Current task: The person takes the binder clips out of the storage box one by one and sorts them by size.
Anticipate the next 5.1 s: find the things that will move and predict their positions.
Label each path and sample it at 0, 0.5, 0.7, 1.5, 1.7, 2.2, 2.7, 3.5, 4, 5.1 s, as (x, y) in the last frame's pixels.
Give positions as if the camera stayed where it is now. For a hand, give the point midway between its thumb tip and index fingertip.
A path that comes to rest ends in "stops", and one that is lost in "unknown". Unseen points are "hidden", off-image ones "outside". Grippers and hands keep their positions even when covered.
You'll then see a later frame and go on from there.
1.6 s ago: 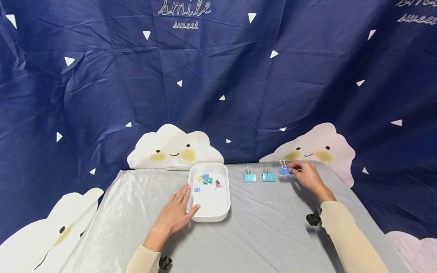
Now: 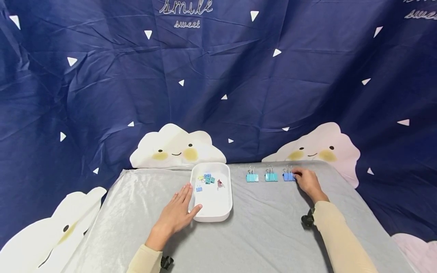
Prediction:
right hand: (297, 173) (298, 173) (298, 173) (293, 166) (284, 164) (253, 161) (227, 163) (208, 170) (209, 182) (213, 179)

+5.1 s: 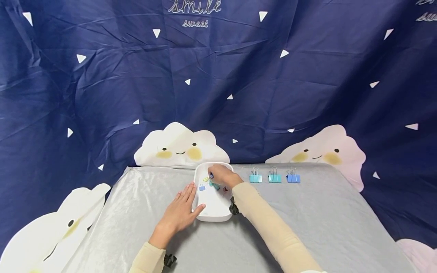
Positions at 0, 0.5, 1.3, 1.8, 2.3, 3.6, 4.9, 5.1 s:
medium blue binder clip: (212, 177) (213, 173) (216, 174) (217, 172) (220, 169) (247, 169) (258, 190) (258, 191)
right hand: (217, 179) (218, 176) (220, 173) (221, 170) (226, 166) (253, 168) (266, 188) (266, 189)

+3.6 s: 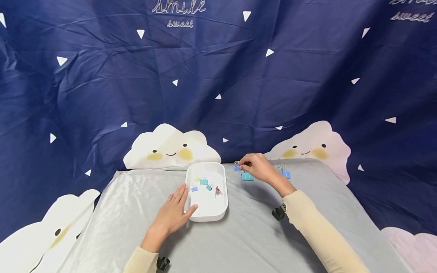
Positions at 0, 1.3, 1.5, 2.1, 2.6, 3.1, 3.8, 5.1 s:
medium blue binder clip: (237, 168) (249, 187) stops
right hand: (243, 166) (256, 186) (257, 187) (256, 187) (256, 184) (251, 174) (228, 172) (222, 193)

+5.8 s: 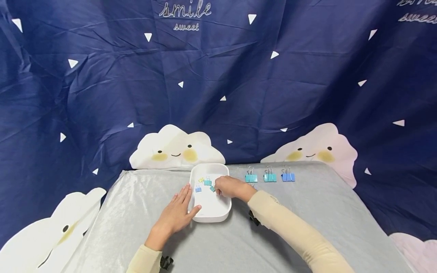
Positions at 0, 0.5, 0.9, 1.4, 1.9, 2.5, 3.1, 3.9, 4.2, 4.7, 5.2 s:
pink binder clip: (218, 192) (217, 189) (217, 188) (214, 186) (218, 182) (225, 176) (237, 174) (257, 177) (261, 178) (268, 181) (273, 184)
right hand: (227, 194) (224, 190) (224, 189) (217, 187) (223, 181) (231, 174) (244, 173) (265, 175) (270, 177) (276, 180) (281, 183)

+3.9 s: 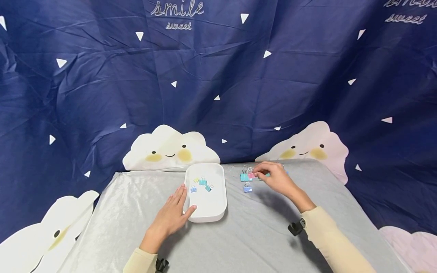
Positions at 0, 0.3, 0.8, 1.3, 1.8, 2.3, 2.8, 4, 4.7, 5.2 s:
pink binder clip: (251, 175) (256, 176) (263, 179) (267, 183) (268, 186) stops
right hand: (259, 173) (264, 175) (271, 178) (275, 181) (275, 185) (274, 186) (275, 186) (274, 178) (243, 168) (218, 164)

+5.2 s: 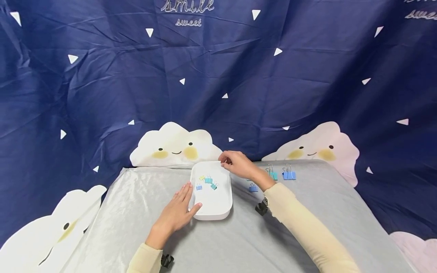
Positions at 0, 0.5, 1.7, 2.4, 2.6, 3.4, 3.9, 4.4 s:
medium teal binder clip: (208, 180) (208, 180) (210, 185) (211, 182) (211, 182) (208, 178) (209, 175) (210, 172)
right hand: (225, 163) (214, 163) (215, 181) (216, 180) (215, 180) (214, 175) (215, 172) (217, 170)

